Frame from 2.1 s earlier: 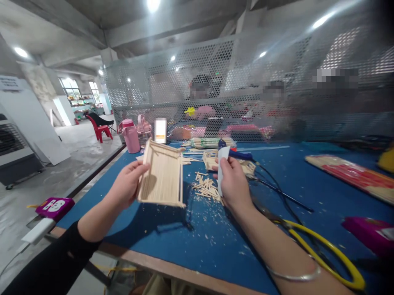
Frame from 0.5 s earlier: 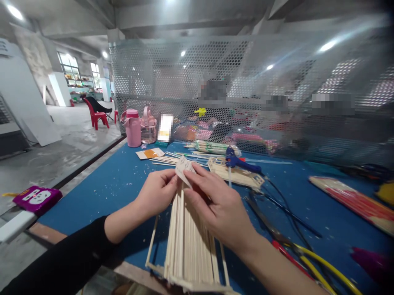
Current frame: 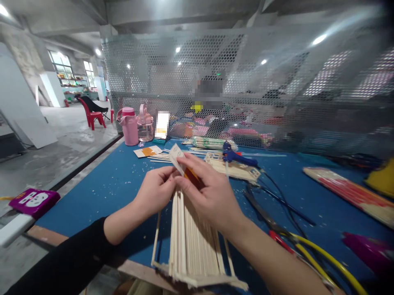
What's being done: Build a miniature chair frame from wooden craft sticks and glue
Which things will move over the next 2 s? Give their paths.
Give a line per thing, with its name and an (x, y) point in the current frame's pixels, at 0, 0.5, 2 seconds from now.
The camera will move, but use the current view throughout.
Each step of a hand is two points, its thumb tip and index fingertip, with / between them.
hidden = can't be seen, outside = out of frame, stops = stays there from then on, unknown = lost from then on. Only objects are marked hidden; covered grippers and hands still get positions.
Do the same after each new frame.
wooden craft-stick chair frame: (194, 234) (198, 227) (168, 191)
white and orange paper card: (185, 167) (207, 155) (219, 213)
left hand: (178, 176)/(181, 187) (186, 173)/(188, 178) (150, 199)/(150, 196)
right hand: (179, 179)/(174, 160) (203, 162)/(201, 145) (156, 201)/(153, 205)

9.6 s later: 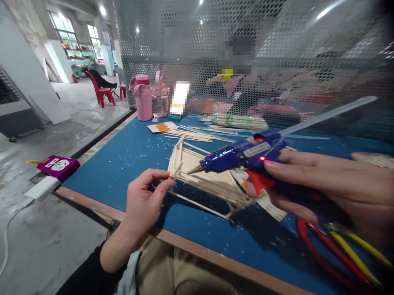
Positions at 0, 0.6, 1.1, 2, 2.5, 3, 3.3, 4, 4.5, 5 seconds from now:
wooden craft-stick chair frame: (206, 179) (205, 179) (205, 179) (206, 179) (206, 179) (208, 177) (199, 170) (198, 169) (197, 169) (206, 176)
blue hot glue gun: (255, 157) (242, 153) (239, 152) (280, 128) (249, 135) (259, 134) (262, 141) stops
right hand: (263, 156)/(275, 187) (243, 156)/(249, 183) (241, 151)/(247, 187) (278, 133)/(278, 120) (237, 142)/(250, 122) (262, 131)/(263, 126) (197, 183)/(194, 178) (196, 176)/(189, 180) (194, 176)/(190, 179) (264, 184)/(260, 176)

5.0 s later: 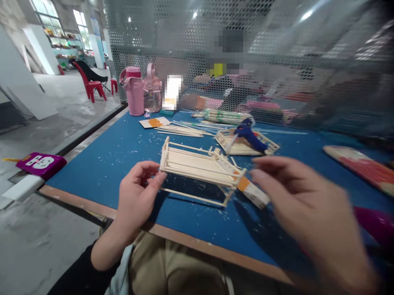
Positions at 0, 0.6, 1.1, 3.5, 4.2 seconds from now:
wooden craft-stick chair frame: (197, 170) (189, 164) (186, 165) (165, 156) (165, 156)
left hand: (164, 173)/(159, 168) (164, 170)/(158, 167) (166, 171)/(163, 165) (103, 71)/(107, 74) (126, 146)/(134, 123)
right hand: (250, 175)/(247, 168) (197, 155)/(191, 151) (178, 159)/(173, 162) (232, 144)/(219, 137) (199, 153)/(200, 144)

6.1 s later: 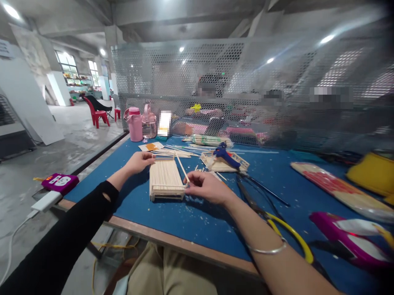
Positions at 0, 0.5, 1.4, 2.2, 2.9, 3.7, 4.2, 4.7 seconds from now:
wooden craft-stick chair frame: (167, 178) (159, 175) (167, 173) (181, 172) stops
left hand: (155, 160)/(157, 159) (138, 173)/(137, 172) (152, 177)/(150, 171) (163, 176)/(164, 170) (161, 175)/(163, 171) (177, 183)/(181, 182) (145, 173)/(152, 164) (154, 182)/(156, 182)
right hand: (185, 191)/(188, 187) (180, 165)/(178, 167) (193, 179)/(191, 176) (215, 165)/(215, 166) (225, 182)/(228, 179) (216, 192)/(221, 187) (214, 183)/(213, 184) (193, 190)/(198, 193)

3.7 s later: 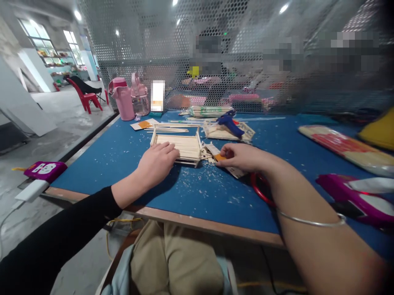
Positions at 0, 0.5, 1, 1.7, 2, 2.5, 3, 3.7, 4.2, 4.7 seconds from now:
wooden craft-stick chair frame: (179, 147) (179, 147) (179, 147) (179, 147) (179, 147) (179, 147) (179, 147) (179, 147) (179, 147) (166, 145)
left hand: (172, 157)/(177, 156) (135, 150)/(142, 140) (149, 160)/(151, 160) (169, 158)/(177, 149) (169, 160)/(175, 153) (143, 148)/(154, 130) (144, 162)/(146, 158) (149, 160)/(147, 160) (148, 162)/(147, 160) (146, 159)/(145, 156)
right hand: (216, 163)/(222, 158) (214, 153)/(213, 155) (191, 164)/(197, 166) (208, 153)/(206, 153) (207, 153)/(203, 154) (218, 145)/(214, 143) (199, 159)/(199, 160) (202, 148)/(192, 145) (198, 152)/(191, 146) (188, 159)/(193, 150)

